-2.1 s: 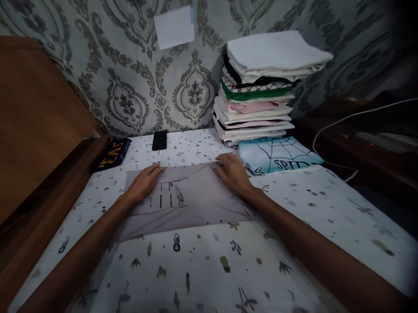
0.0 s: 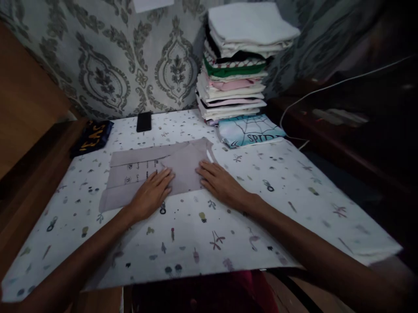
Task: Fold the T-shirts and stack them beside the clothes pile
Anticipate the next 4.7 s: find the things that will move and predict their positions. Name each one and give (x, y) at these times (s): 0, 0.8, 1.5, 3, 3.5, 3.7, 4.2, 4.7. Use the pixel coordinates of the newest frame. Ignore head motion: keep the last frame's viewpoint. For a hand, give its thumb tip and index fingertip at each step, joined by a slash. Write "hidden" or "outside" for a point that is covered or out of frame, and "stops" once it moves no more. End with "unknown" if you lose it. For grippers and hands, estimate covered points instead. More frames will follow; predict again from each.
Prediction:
left hand: (169, 188)/(175, 176) (194, 187)/(199, 187) (187, 187)/(194, 192) (188, 186)/(195, 191) (225, 179)/(229, 178) (222, 178)/(225, 180) (228, 176)/(224, 181) (226, 176)/(223, 180)
right hand: (202, 179)/(195, 171) (230, 180)/(229, 183) (229, 183)/(230, 184) (233, 175)/(229, 178) (233, 182)/(231, 182) (234, 179)/(232, 182) (237, 182)/(234, 183) (232, 181)/(229, 184)

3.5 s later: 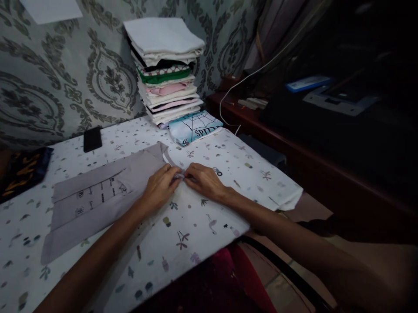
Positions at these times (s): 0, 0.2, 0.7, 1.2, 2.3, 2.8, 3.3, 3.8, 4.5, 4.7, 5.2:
gray printed T-shirt: (114, 193) (116, 192) (118, 190) (119, 190) (117, 189) (119, 187) (120, 187) (113, 188) (113, 191) (114, 190) (124, 189)
left hand: (178, 178)/(181, 176) (176, 178)/(179, 178) (181, 174)/(179, 180) (180, 175)/(179, 178) (167, 167)/(169, 168) (163, 165)/(165, 166) (167, 181)/(179, 175) (154, 177)/(160, 167) (52, 187)/(61, 183) (41, 198)/(49, 194) (46, 192)/(50, 192)
right hand: (187, 178)/(186, 179) (187, 175)/(187, 178) (190, 177)/(189, 179) (185, 178)/(184, 181) (181, 173)/(186, 177) (184, 173)/(187, 178) (184, 173)/(187, 179) (172, 174)/(169, 177) (163, 177)/(159, 178) (155, 180)/(152, 182) (58, 240)/(63, 241)

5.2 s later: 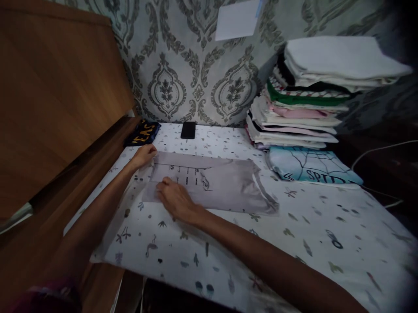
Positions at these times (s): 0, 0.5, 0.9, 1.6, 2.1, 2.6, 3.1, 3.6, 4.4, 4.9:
gray printed T-shirt: (204, 183) (202, 181) (204, 180) (211, 181) (223, 183) (225, 182) (225, 181) (224, 181) (223, 182) (222, 185)
left hand: (156, 154)/(156, 154) (148, 158)/(149, 158) (157, 151)/(156, 151) (169, 146)/(168, 141) (209, 158)/(210, 151) (206, 153)/(207, 153) (209, 151)/(207, 153) (209, 154)/(207, 155) (210, 154)/(210, 153) (210, 165)/(218, 169)
right hand: (159, 193)/(158, 195) (162, 180)/(160, 182) (144, 202)/(148, 194) (177, 186)/(178, 181) (212, 199)/(211, 191) (212, 195)/(216, 196) (213, 197)/(211, 187) (215, 200)/(212, 187) (218, 201)/(214, 188) (227, 175)/(219, 172)

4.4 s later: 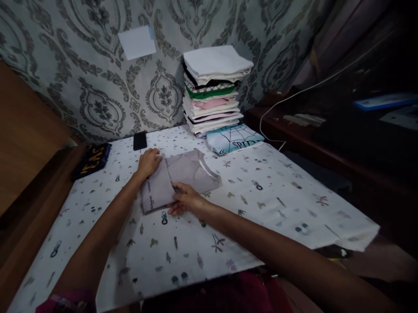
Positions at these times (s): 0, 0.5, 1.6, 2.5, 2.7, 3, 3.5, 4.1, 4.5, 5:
left hand: (160, 157)/(161, 156) (161, 168)/(169, 168) (158, 168)/(161, 167) (164, 174)/(169, 166) (154, 175)/(155, 164) (151, 174)/(151, 166) (143, 164)/(142, 165) (146, 159)/(145, 162) (140, 157)/(140, 160) (147, 209)/(145, 210)
right hand: (173, 196)/(170, 186) (176, 171)/(171, 170) (167, 164)/(165, 168) (160, 171)/(156, 168) (150, 168)/(153, 158) (152, 174)/(156, 163) (150, 174)/(154, 160) stops

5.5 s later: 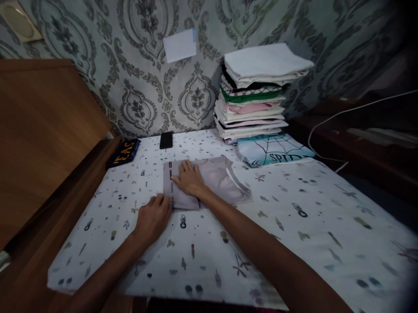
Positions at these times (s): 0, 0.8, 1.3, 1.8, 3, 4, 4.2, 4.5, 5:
gray printed T-shirt: (201, 182) (202, 183) (224, 180) (219, 177) (226, 176) (222, 183) (224, 182) stops
left hand: (167, 206)/(168, 206) (172, 181)/(165, 183) (216, 155)/(210, 159) (225, 169)/(219, 159) (227, 202)/(230, 204) (218, 176)/(215, 165) (209, 167)/(208, 159) (207, 155)/(203, 151) (214, 190)/(215, 192)
right hand: (172, 175)/(179, 164) (188, 156)/(185, 155) unknown

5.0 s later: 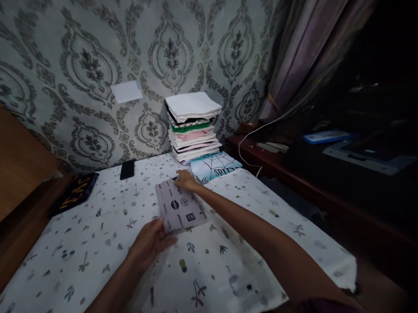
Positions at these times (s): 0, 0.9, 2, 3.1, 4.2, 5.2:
gray printed T-shirt: (180, 204) (174, 221) (175, 212) (206, 180) (213, 161) (186, 174)
navy T-shirt with yellow letters: (74, 192) (74, 192) (74, 192) (74, 192) (74, 192) (143, 247)
left hand: (166, 217)/(168, 218) (142, 217)/(138, 212) (182, 210)/(186, 205) (186, 177)/(177, 176) (160, 176)/(159, 172) (110, 192)/(113, 206)
right hand: (176, 184)/(175, 175) (202, 212)/(206, 210) (196, 186)/(200, 188) (221, 174)/(226, 171) (201, 171)/(198, 164) (131, 261)/(131, 231)

